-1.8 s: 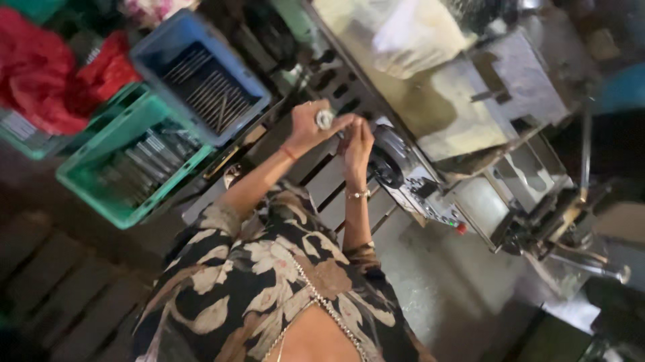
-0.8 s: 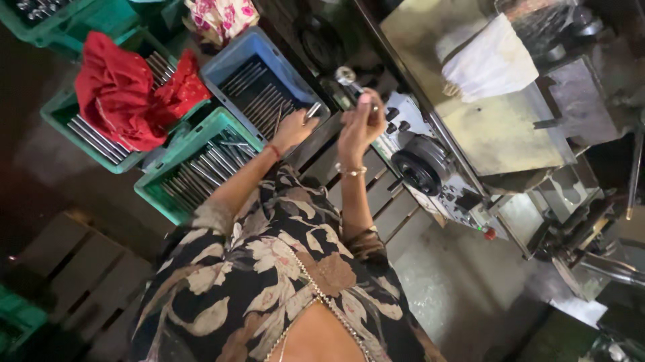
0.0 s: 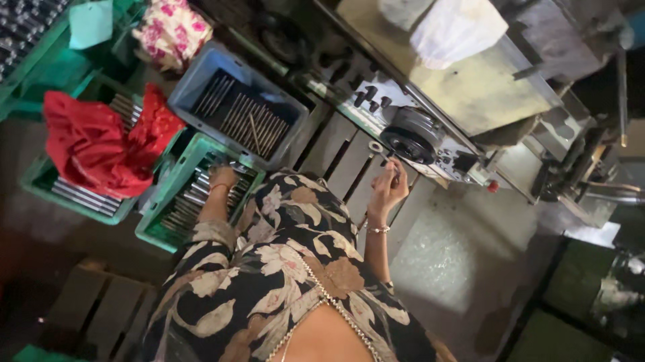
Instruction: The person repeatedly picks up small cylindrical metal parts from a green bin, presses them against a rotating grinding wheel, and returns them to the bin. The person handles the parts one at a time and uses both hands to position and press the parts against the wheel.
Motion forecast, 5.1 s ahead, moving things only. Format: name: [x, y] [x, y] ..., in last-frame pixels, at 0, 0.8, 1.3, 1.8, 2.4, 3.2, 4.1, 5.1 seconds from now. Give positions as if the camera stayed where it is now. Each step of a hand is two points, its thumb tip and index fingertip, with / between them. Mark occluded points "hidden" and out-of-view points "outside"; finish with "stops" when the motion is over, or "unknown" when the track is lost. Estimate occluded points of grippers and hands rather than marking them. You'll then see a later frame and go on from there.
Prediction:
steel rod: [222, 167] [295, 144] [388, 141] [434, 176] [440, 164] [470, 121] [443, 84] outside
ring-shaped metal drive clamp: [378, 150] [373, 143] [407, 145] [433, 176] [464, 150] [480, 118] [453, 80] hidden
small metal wrench: hidden hidden hidden hidden [470, 168] [492, 147] [464, 114] hidden
long metal tailstock lever: [623, 101] [623, 101] [623, 101] [623, 101] [623, 101] [623, 101] [623, 101] [606, 90]
left hand: [236, 168]/[230, 160] [281, 153]/[283, 146] [391, 150]/[398, 128] [437, 187]/[446, 170] [473, 160]/[466, 157] [490, 128]/[483, 126] [465, 91]/[460, 88] outside
right hand: [390, 164]/[389, 160] [384, 159]/[383, 153] [418, 162]/[416, 154] [444, 171]/[436, 183] [469, 170]/[474, 173] [482, 154]/[474, 157] [454, 114]/[466, 130] [643, 106]/[625, 125]

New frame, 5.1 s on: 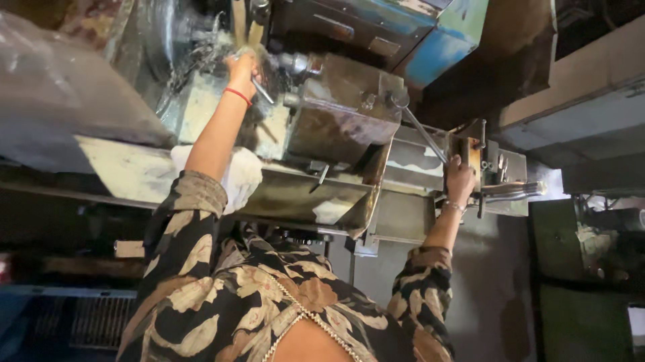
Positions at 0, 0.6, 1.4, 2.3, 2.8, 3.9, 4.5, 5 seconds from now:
steel rod: [258, 87] [258, 88] [257, 83] [264, 47] [252, 58] [242, 39] [234, 58] hidden
steel rod: hidden hidden [247, 48] [259, 49] [247, 59] [213, 22] [152, 176] [65, 273]
ring-shaped metal drive clamp: hidden hidden hidden [237, 22] [226, 38] hidden hidden hidden
ring-shaped metal drive clamp: hidden hidden [220, 38] [231, 27] [220, 38] [199, 12] [141, 188] [65, 269]
long metal tailstock lever: [425, 136] [426, 137] [426, 138] [428, 135] [428, 135] [438, 154] stops
left hand: [255, 40]/[243, 43] [242, 32]/[247, 40] [240, 32]/[245, 34] [270, 39]/[248, 14] [259, 43]/[237, 27] [228, 10]/[216, 11] [164, 183]/[160, 192] [88, 260]/[71, 263]
right hand: [456, 147]/[457, 162] [460, 151]/[456, 168] [462, 153]/[457, 170] [465, 150]/[458, 161] [466, 149]/[457, 158] [422, 222]/[407, 236] [375, 249]/[367, 254] [282, 238]/[279, 242]

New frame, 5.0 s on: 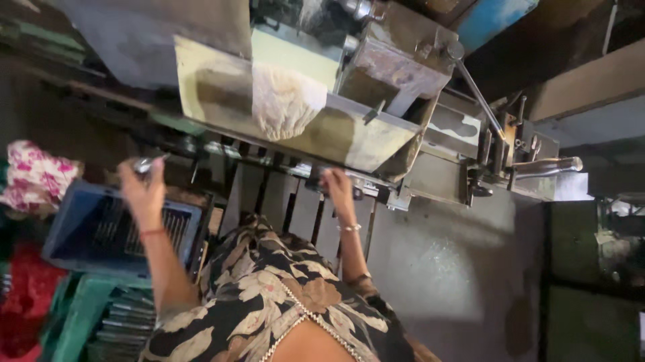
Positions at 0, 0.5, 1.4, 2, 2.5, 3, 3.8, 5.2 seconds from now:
steel rod: [143, 169] [290, 182] [185, 228] [175, 261] [173, 249] hidden hidden hidden
steel rod: hidden hidden hidden hidden hidden [130, 291] [137, 308] [220, 243]
ring-shaped metal drive clamp: [143, 166] [293, 181] [186, 229] [157, 212] [253, 242] [234, 255] [210, 254] [238, 234]
left hand: [163, 160]/[149, 161] [310, 175]/[296, 190] [198, 208]/[197, 230] [175, 231]/[175, 237] [179, 239]/[180, 228] [138, 275]/[147, 271] [136, 288]/[147, 283] [234, 246]/[224, 227]
right hand: [328, 171]/[324, 176] [330, 185]/[321, 193] [212, 219]/[210, 214] [184, 212]/[183, 205] [257, 241]/[258, 236] [254, 259]/[254, 255] [227, 252]/[227, 248] [264, 228]/[256, 235]

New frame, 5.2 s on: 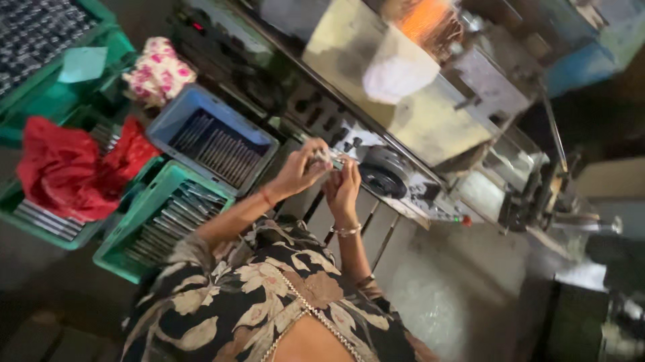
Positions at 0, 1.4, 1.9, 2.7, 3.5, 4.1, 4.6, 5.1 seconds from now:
steel rod: hidden hidden hidden hidden hidden outside [446, 8] [439, 5]
steel rod: [316, 159] [405, 167] [387, 137] [411, 95] [429, 32] [429, 31] [438, 30] [439, 9]
ring-shaped metal drive clamp: [331, 159] [415, 165] [415, 115] [443, 74] hidden hidden hidden outside
small metal wrench: hidden [435, 177] [434, 144] hidden hidden hidden hidden hidden
long metal tailstock lever: [555, 134] [555, 134] [555, 134] [555, 134] [546, 126] [541, 131] [547, 126] [547, 126]
left hand: [326, 166]/[325, 146] [431, 176]/[424, 172] [431, 122]/[424, 120] [456, 70]/[449, 70] outside outside outside outside
right hand: [348, 165]/[339, 169] [425, 185]/[430, 184] [422, 153]/[432, 155] [471, 107]/[479, 112] [579, 146]/[562, 156] [573, 152]/[559, 164] [582, 146]/[566, 156] [586, 147]/[566, 157]

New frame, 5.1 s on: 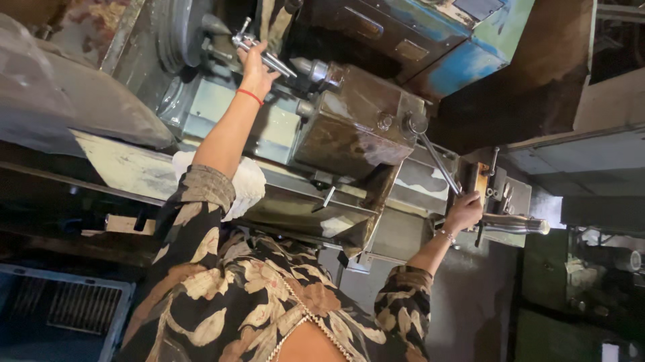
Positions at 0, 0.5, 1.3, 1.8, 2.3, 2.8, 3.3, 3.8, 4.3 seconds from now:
steel rod: [264, 60] [252, 52] [243, 51] [244, 51] [236, 38] [177, 186] [36, 299] [214, 256] [166, 331]
steel rod: [271, 58] [260, 49] [259, 50] [259, 49] [260, 47] [258, 55] [258, 55] hidden hidden
ring-shaped metal drive clamp: [239, 41] [226, 40] [221, 42] [220, 43] [216, 28] [176, 185] [53, 261] [217, 259] [174, 320]
ring-shaped metal drive clamp: [246, 34] [235, 35] [233, 37] [233, 37] [230, 40] [227, 43] [227, 43] hidden hidden
long metal tailstock lever: [439, 164] [435, 170] [437, 173] [437, 173] [446, 180] stops
left hand: [267, 31]/[249, 25] [252, 25]/[228, 20] [241, 17]/[223, 20] [241, 18]/[221, 18] [244, 16]/[235, 21] [198, 187]/[198, 184] [76, 259]/[47, 264] [231, 248]/[226, 260] [180, 317]/[163, 330]
right hand: [482, 186]/[467, 194] [466, 194]/[459, 200] [462, 198]/[458, 209] [461, 202]/[457, 208] [418, 249]/[416, 255] [364, 266]/[359, 264] [337, 248]/[330, 252] [250, 263]/[242, 272] [203, 291]/[194, 295]

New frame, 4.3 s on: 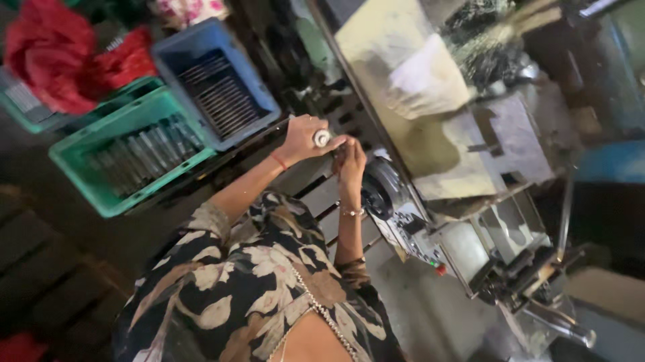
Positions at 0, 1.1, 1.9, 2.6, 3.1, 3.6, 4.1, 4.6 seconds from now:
steel rod: [319, 138] [226, 121] hidden hidden hidden hidden hidden hidden
steel rod: hidden hidden [164, 129] [255, 125] [275, 124] [288, 144] [300, 170] [377, 201]
ring-shaped metal drive clamp: [324, 139] [323, 122] [314, 152] [287, 124] [292, 127] [297, 147] [329, 151] [382, 201]
small metal wrench: hidden hidden hidden hidden hidden hidden [341, 177] [386, 227]
left hand: [340, 135]/[318, 136] [239, 118]/[242, 113] [173, 124]/[175, 123] [255, 125]/[255, 131] [284, 131]/[290, 116] [300, 161]/[298, 145] [342, 162]/[335, 164] [394, 220]/[388, 211]
right hand: [351, 139]/[339, 138] [330, 140]/[332, 138] [322, 164]/[326, 163] [300, 136]/[299, 130] [305, 146]/[302, 143] [329, 159]/[312, 169] [344, 184]/[346, 185] [383, 225]/[388, 225]

